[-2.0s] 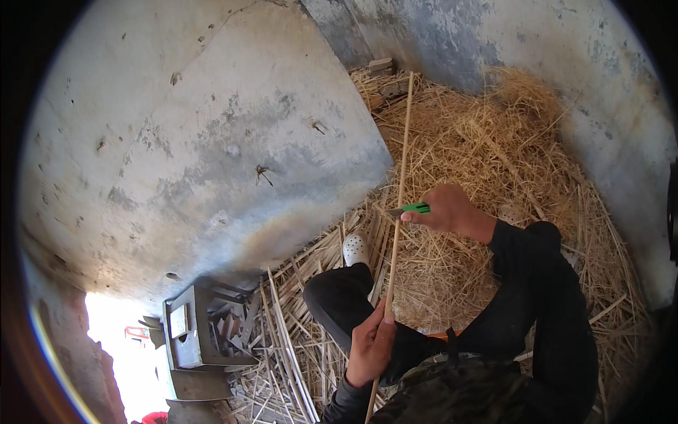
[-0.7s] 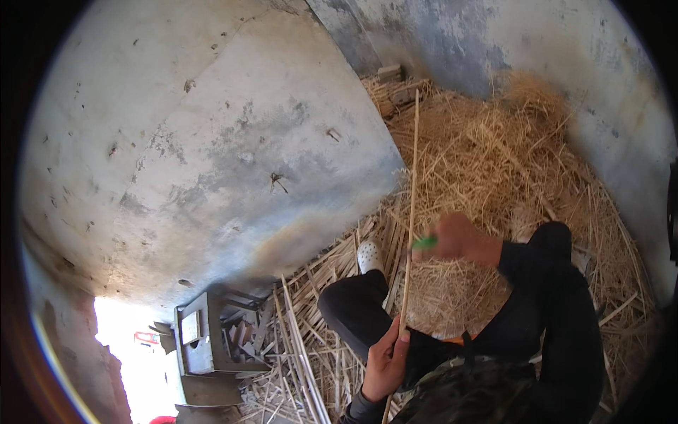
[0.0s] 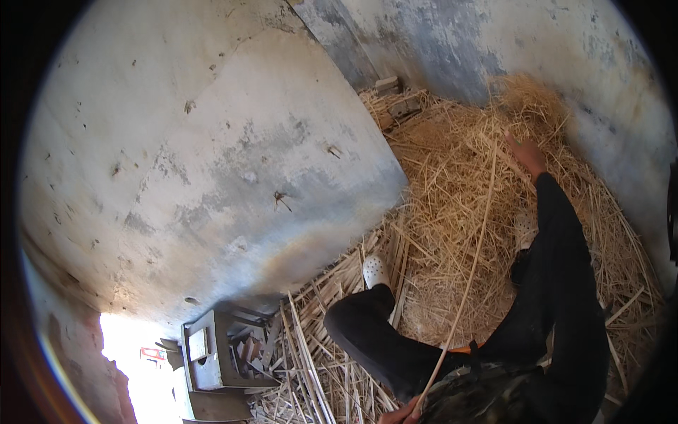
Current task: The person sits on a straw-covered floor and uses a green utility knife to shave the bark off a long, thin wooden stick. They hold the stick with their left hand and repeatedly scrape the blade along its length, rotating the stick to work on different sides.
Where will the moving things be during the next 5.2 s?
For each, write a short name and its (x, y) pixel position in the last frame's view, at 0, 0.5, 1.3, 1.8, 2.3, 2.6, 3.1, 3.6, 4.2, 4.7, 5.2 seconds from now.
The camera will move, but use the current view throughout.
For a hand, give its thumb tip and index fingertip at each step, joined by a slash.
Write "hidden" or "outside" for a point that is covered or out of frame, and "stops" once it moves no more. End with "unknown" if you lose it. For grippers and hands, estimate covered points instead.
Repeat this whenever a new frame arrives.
long thin wooden stick: (474, 265) (459, 263) (424, 286) (425, 297) (420, 299) (419, 303) (414, 309) (431, 309) (424, 311) (414, 310) (421, 312)
green utility knife: (513, 142) (488, 134) (444, 223) (444, 227) (437, 251) (436, 251) (439, 250) (465, 182) (451, 195) (436, 248) (471, 175)
left hand: (413, 395)/(411, 382) (428, 372)/(418, 351) (420, 296)/(434, 290) (421, 319)/(438, 312) (410, 325)/(429, 316) (413, 327)/(430, 318) (404, 332)/(424, 325) (415, 342)/(436, 341) (414, 341)/(436, 344) (405, 338)/(426, 341) (409, 345)/(429, 348)
right hand: (502, 133)/(516, 155) (475, 144)/(482, 154) (436, 241)/(472, 230) (439, 224)/(467, 214) (430, 267)/(461, 249) (430, 265)/(460, 247) (430, 257)/(462, 250) (447, 185)/(474, 201) (438, 205)/(470, 208) (426, 260)/(455, 252) (451, 186)/(478, 201)

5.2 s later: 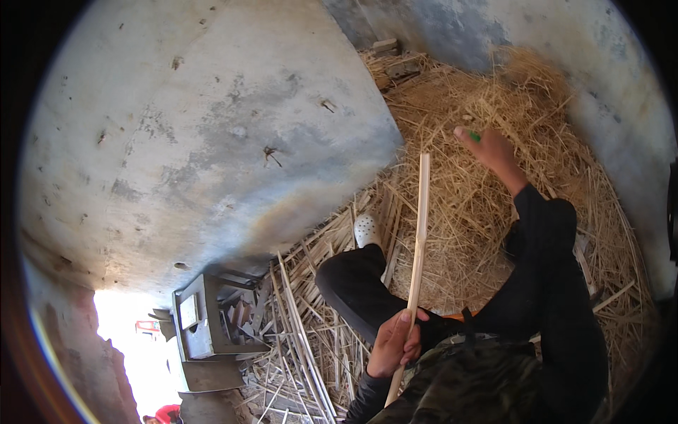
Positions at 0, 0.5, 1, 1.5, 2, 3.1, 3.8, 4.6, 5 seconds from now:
long thin wooden stick: (416, 276) (398, 274) (405, 268) (382, 281) (393, 273) (415, 265) (423, 257) (402, 229) (422, 229)
green utility knife: (474, 137) (421, 237) (430, 209) (492, 123) (416, 237) (435, 226) (436, 209) (442, 182) (436, 198)
left hand: (403, 311)/(423, 315) (391, 290)/(413, 291) (396, 282)/(416, 286) (378, 312)/(398, 314) (386, 294)/(408, 292) (410, 294)/(425, 288) (413, 269)/(435, 268) (412, 274)/(419, 272) (423, 274)/(432, 271)
right hand: (451, 145)/(479, 164) (414, 261)/(446, 236) (423, 230)/(455, 205) (436, 172)/(466, 175) (406, 243)/(438, 230) (424, 246)/(457, 227) (425, 207)/(436, 227) (436, 186)/(456, 196) (427, 217)/(459, 212)

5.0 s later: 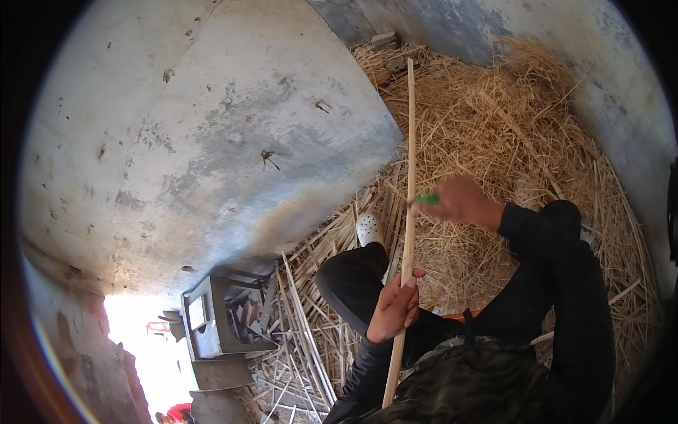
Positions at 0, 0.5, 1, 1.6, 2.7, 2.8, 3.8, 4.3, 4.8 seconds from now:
long thin wooden stick: (410, 233) (404, 229) (408, 230) (404, 220) (407, 230) (408, 231) (411, 227) (418, 235) (420, 227)
green utility knife: (426, 199) (420, 225) (422, 236) (422, 245) (425, 206) (427, 217) (425, 231) (437, 166) (435, 225)
left hand: (411, 279)/(422, 275) (407, 281)/(414, 276) (408, 295)/(412, 287) (406, 293)/(396, 277) (408, 306)/(412, 294) (408, 306)/(411, 294) (410, 313)/(413, 301) (411, 321)/(413, 306) (411, 319)/(413, 304)
right hand: (416, 220)/(452, 213) (414, 246)/(448, 228) (416, 242)/(452, 225) (416, 252)/(449, 231) (418, 233)/(454, 218) (418, 238)/(454, 222) (422, 237)/(453, 223) (421, 230)/(455, 219) (430, 240)/(461, 222)

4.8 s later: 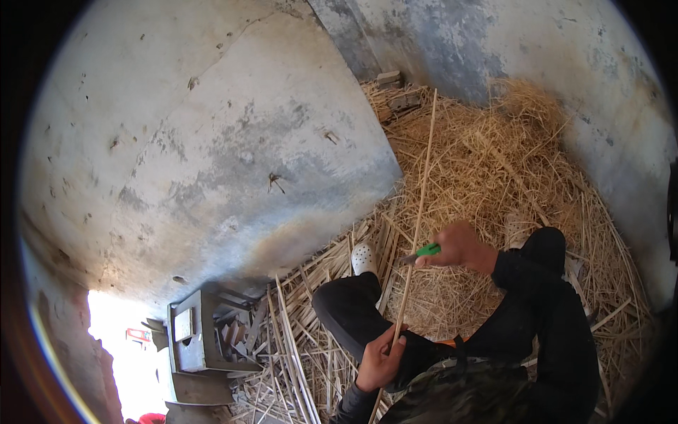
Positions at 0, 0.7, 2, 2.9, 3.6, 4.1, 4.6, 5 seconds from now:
long thin wooden stick: (413, 252) (411, 257) (415, 248) (434, 246) (395, 217) (396, 238) (399, 248) (404, 248)
green utility knife: (427, 251) (435, 229) (444, 183) (470, 147) (448, 221) (414, 288) (414, 261) (419, 265)
left hand: (404, 336)/(405, 323) (401, 345)/(402, 333) (388, 365)/(390, 351) (389, 384)/(393, 372) (382, 353)/(399, 344) (389, 349)/(403, 341) (392, 354)/(405, 346) (396, 358)/(405, 352)
right hand: (422, 264)/(450, 249) (426, 229)/(456, 230) (434, 195)/(465, 204) (459, 150)/(487, 160) (437, 232)/(457, 238) (411, 306)/(441, 277) (406, 274)/(443, 260) (412, 280)/(440, 258)

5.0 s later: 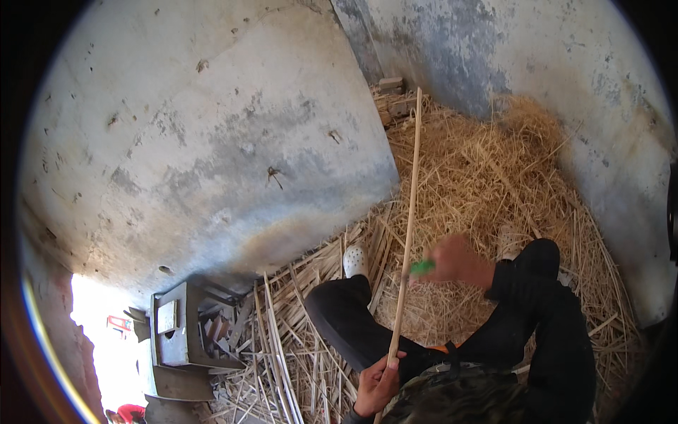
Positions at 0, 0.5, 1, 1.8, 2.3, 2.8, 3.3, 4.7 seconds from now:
long thin wooden stick: (408, 249) (425, 258) (451, 260) (426, 257) (409, 257) (415, 262) (410, 259) (388, 258)
green utility knife: (421, 267) (447, 193) (495, 139) (440, 239) (424, 275) (443, 204) (433, 250) (449, 202)
left hand: (395, 359)/(403, 353) (400, 376)/(408, 372) (402, 401)/(407, 397) (406, 340)/(422, 334) (397, 331)/(410, 321) (402, 343)/(413, 334) (399, 345)/(410, 334) (382, 331)/(395, 322)
right hand: (414, 281)/(441, 261) (440, 203)/(468, 209) (486, 136)/(506, 153) (424, 244)/(431, 262) (416, 292)/(445, 278) (428, 225)/(457, 230) (423, 262)/(452, 259) (441, 208)/(452, 213)

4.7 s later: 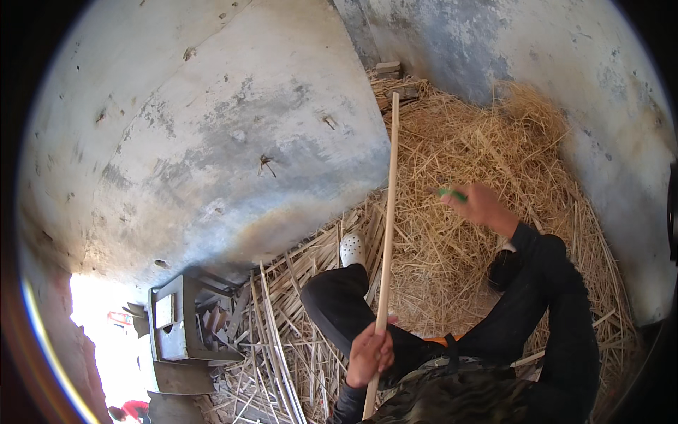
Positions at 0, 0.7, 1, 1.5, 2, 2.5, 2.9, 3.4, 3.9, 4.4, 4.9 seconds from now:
long thin wooden stick: (388, 252) (404, 253) (407, 255) (407, 254) (405, 258) (410, 258) (413, 258) (417, 255) (437, 259) (392, 253) (406, 255)
green utility knife: (452, 194) (424, 229) (425, 220) (418, 258) (420, 240) (429, 220) (442, 194) (442, 189) (470, 157) (417, 270) (429, 203)
left hand: (380, 330)/(394, 319) (397, 321)/(400, 304) (401, 325)/(400, 307) (404, 327)/(402, 311) (404, 333)/(399, 314) (404, 331)/(399, 313) (404, 341)/(401, 325) (409, 346)/(400, 328) (404, 380)/(399, 366) (381, 322)/(398, 322) (398, 330)/(405, 328)
right hand: (444, 200)/(455, 205) (411, 254)/(439, 245) (413, 241)/(440, 235) (412, 269)/(439, 258) (411, 255)/(436, 247) (416, 238)/(440, 237) (427, 211)/(452, 220) (429, 203)/(455, 208) (460, 157)/(482, 173) (412, 286)/(434, 268) (414, 223)/(441, 223)

